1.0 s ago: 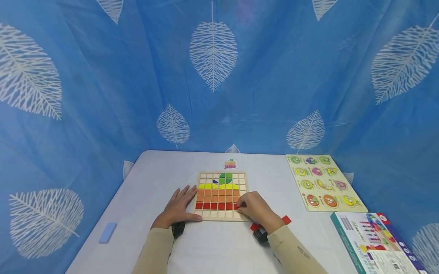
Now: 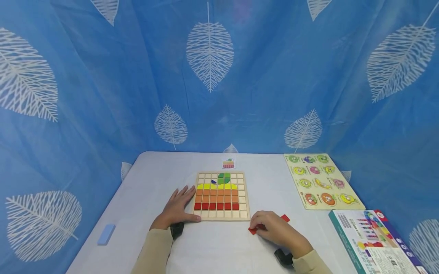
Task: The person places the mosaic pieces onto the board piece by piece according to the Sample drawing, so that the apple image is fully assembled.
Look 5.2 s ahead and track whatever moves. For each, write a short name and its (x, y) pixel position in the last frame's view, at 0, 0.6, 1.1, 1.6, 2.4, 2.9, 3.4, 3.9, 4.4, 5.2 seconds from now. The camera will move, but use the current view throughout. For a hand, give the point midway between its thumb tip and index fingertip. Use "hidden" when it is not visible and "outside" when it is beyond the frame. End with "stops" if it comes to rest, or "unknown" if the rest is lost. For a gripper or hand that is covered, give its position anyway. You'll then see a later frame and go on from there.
red square tile: (253, 230) (248, 228) (234, 215) (235, 214) (251, 225) stops
red quarter-circle tile: (263, 225) (263, 225) (263, 225) (263, 225) (263, 225) (263, 225) (264, 226) (262, 225) (259, 218) (217, 201)
right hand: (254, 232) (249, 231) (234, 216) (234, 217) (251, 227) (274, 212) (266, 227) (260, 229) (256, 220) (214, 205)

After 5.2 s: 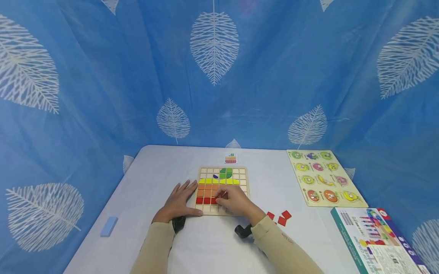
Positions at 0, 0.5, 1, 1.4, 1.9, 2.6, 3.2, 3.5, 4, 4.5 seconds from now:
red square tile: (255, 223) (255, 223) (255, 223) (255, 223) (255, 223) (254, 222) (247, 221) (245, 220) (250, 221) (237, 219)
red quarter-circle tile: (219, 196) (200, 203) (200, 204) (201, 205) stops
right hand: (216, 201) (199, 207) (198, 208) (198, 210) (201, 209) (252, 221) (247, 222) (246, 228) (249, 225) (236, 224)

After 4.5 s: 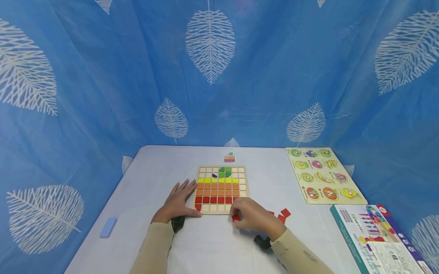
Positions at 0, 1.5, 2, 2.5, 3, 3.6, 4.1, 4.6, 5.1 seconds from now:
red square tile: (236, 218) (206, 207) stops
red square tile: (271, 213) hidden (269, 215) (239, 206) (214, 206) stops
red square tile: (281, 218) (281, 218) (281, 218) (281, 218) (281, 218) (281, 219) (281, 220) (268, 213) (224, 207)
right hand: (235, 222) (261, 209) (269, 217) (238, 209) (212, 211) (257, 203) (281, 223) (268, 216) (226, 209)

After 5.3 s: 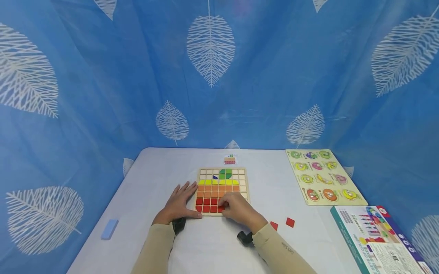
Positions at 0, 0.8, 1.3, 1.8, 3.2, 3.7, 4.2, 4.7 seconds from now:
red square tile: (290, 222) (290, 222) (274, 217) (230, 207) stops
red quarter-circle tile: (274, 225) (274, 225) (274, 225) hidden (275, 225) (267, 216) (238, 204) (237, 208)
right hand: (222, 210) (285, 225) (274, 219) (231, 210) (271, 231) (265, 218) (240, 206) (236, 209)

